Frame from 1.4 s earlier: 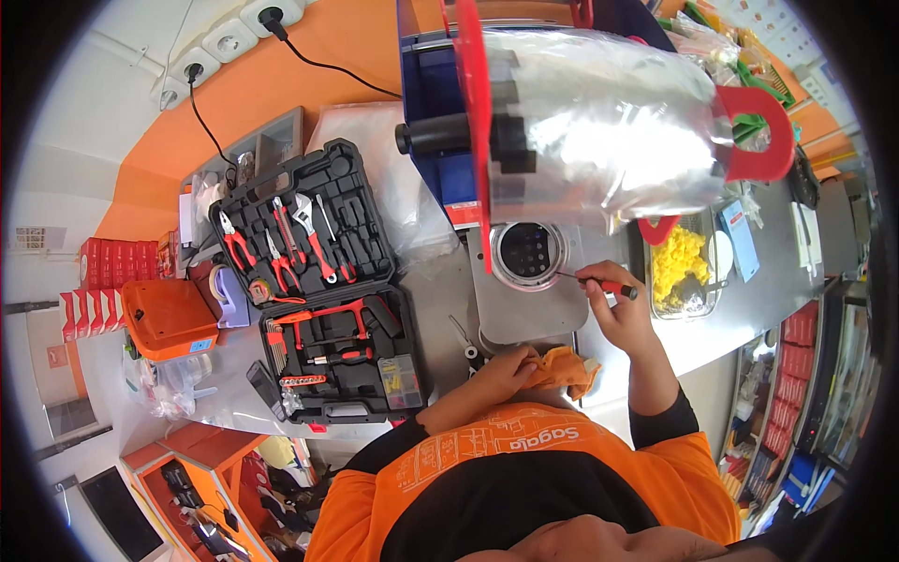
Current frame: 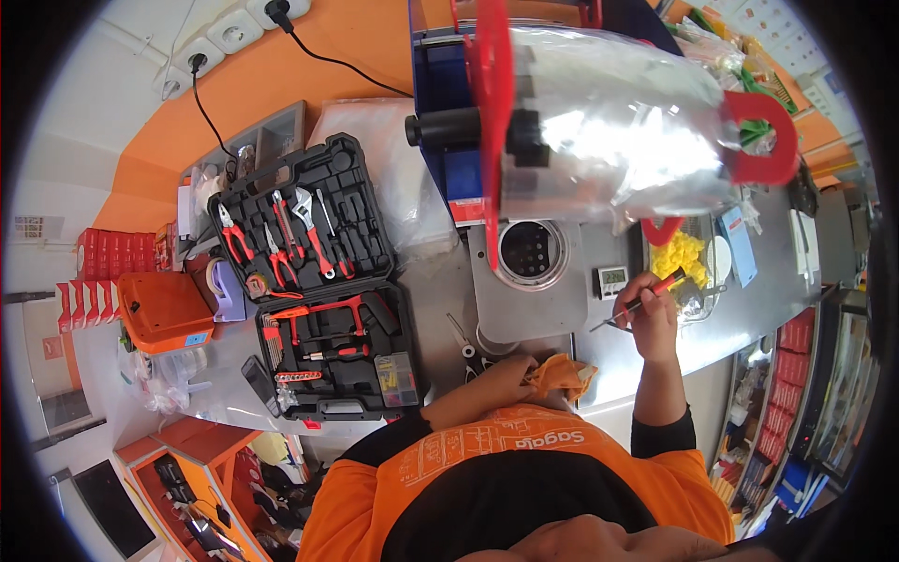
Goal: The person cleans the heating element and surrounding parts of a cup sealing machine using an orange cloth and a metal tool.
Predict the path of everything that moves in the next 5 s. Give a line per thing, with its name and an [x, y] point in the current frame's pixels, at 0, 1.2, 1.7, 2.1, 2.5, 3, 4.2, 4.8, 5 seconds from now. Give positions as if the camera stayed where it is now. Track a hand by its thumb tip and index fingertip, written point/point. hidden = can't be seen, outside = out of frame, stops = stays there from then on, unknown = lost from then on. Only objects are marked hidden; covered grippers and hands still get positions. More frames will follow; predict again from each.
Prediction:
orange cloth: [562, 375] [548, 415] [572, 395] [550, 315] [544, 292] [534, 288] [544, 305] [541, 305] [555, 299]
red and black screwdriver: [643, 296] [624, 407] [648, 374] [616, 261] [611, 243] [571, 266] [574, 316] [565, 282] [598, 275]
left hand: [538, 387]/[536, 369] [520, 389]/[531, 383] [537, 359]/[544, 353] [512, 271]/[511, 263] [495, 240]/[498, 232] [494, 256]/[490, 238] [496, 313]/[506, 309] [515, 310]/[523, 285] [520, 313]/[524, 283]
right hand: [635, 296]/[622, 301] [603, 413]/[600, 411] [630, 388]/[628, 377] [614, 276]/[622, 258] [604, 247]/[603, 245] [558, 269]/[562, 262] [574, 316]/[571, 305] [567, 282]/[569, 262] [585, 272]/[588, 264]

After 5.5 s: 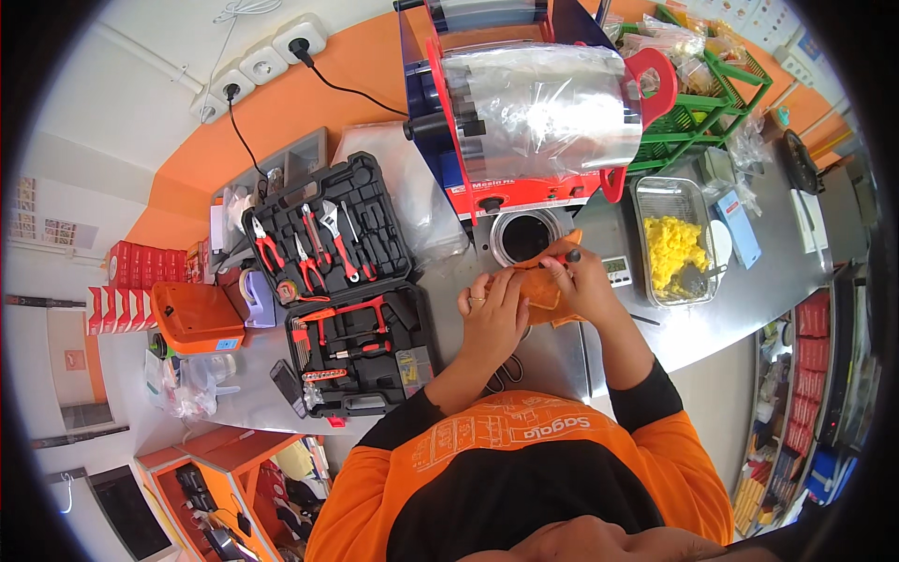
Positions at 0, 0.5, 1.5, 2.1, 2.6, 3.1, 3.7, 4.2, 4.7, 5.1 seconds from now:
orange cloth: [545, 287] [549, 291] [555, 255] [520, 297] [521, 295] [526, 301] [556, 283] [556, 283] [549, 289] [542, 290]
red and black screwdriver: [553, 260] [574, 243] [505, 262] [534, 304] [547, 293] [519, 284] [493, 294] [473, 267] [479, 291] [475, 248]
left hand: [523, 302]/[521, 275] [517, 309]/[513, 281] [489, 266]/[473, 243] [501, 312]/[494, 308] [534, 345]/[527, 334] [495, 290]/[495, 299] [496, 292]/[498, 288] stops
right hand: [543, 261]/[548, 260] [559, 247]/[569, 244] [500, 258]/[500, 246] [521, 294]/[524, 285] [528, 284]/[533, 279] [509, 276]/[512, 269] [494, 284]/[494, 272] [484, 256]/[483, 248] [484, 281]/[484, 267] [487, 246]/[488, 234]

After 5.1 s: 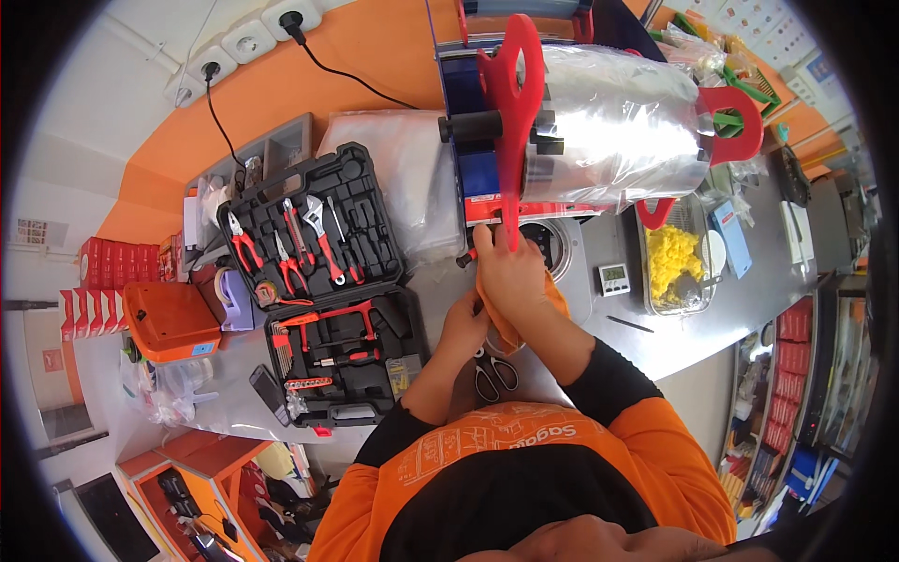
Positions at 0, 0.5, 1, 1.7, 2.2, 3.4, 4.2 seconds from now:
orange cloth: [541, 298] [483, 298] [555, 311] [556, 309] [563, 305] [565, 315] [566, 315]
red and black screwdriver: [473, 254] [488, 289] [567, 301] [577, 304] [582, 282] hidden hidden
left hand: [493, 303]/[491, 288] [491, 309]/[488, 293] [548, 349]/[555, 316] [501, 309]/[486, 300] [500, 308]/[492, 302] [515, 317]/[504, 312] [516, 317]/[504, 311]
right hand: [486, 252]/[488, 239] [494, 297]/[499, 276] [564, 305]/[564, 288] [564, 296]/[569, 286] [567, 274]/[571, 263] [576, 271]/[568, 268] [577, 261]/[568, 258]

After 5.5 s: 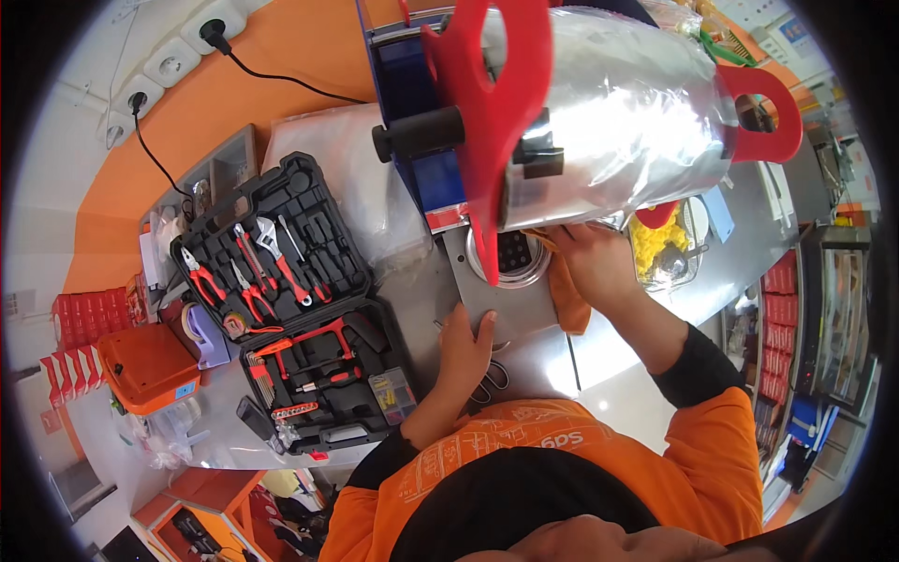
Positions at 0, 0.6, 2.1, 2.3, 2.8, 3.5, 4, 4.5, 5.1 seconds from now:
orange cloth: [565, 288] [564, 259] hidden [571, 236] stops
red and black screwdriver: hidden [588, 225] [568, 217] [593, 224] [555, 307] [528, 272] [553, 235] [544, 238] [527, 241]
left hand: [492, 315]/[474, 313] [492, 313]/[476, 311] [497, 313]/[481, 313] [494, 313]/[477, 312] [529, 292]/[539, 271] [517, 251]/[523, 231] [520, 231]/[524, 213] [478, 252]/[464, 245] [453, 270]/[459, 257]
right hand: [566, 255]/[556, 231] [575, 228]/[576, 215] [550, 214]/[548, 211] [580, 220]/[578, 211] [539, 301]/[551, 281] [520, 261]/[531, 242] [537, 231]/[544, 219] [524, 231]/[532, 220] [510, 229]/[514, 214]

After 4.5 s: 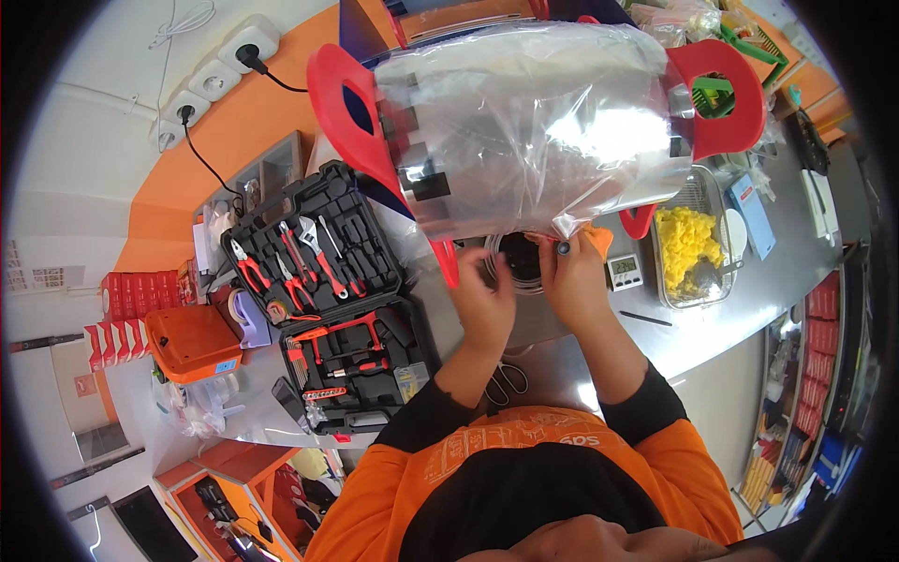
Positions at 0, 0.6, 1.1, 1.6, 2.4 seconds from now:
red and black screwdriver: [559, 246] [541, 249] [525, 252] [493, 254] [490, 242]
left hand: [497, 258]/[483, 250] [477, 273]/[487, 261] [481, 272]/[489, 258] [469, 283]/[458, 265] [483, 284]/[486, 271]
right hand: [540, 239]/[548, 228] [526, 237]/[530, 222] [510, 252]/[511, 244] [488, 266]/[495, 248] [495, 260]/[503, 245]

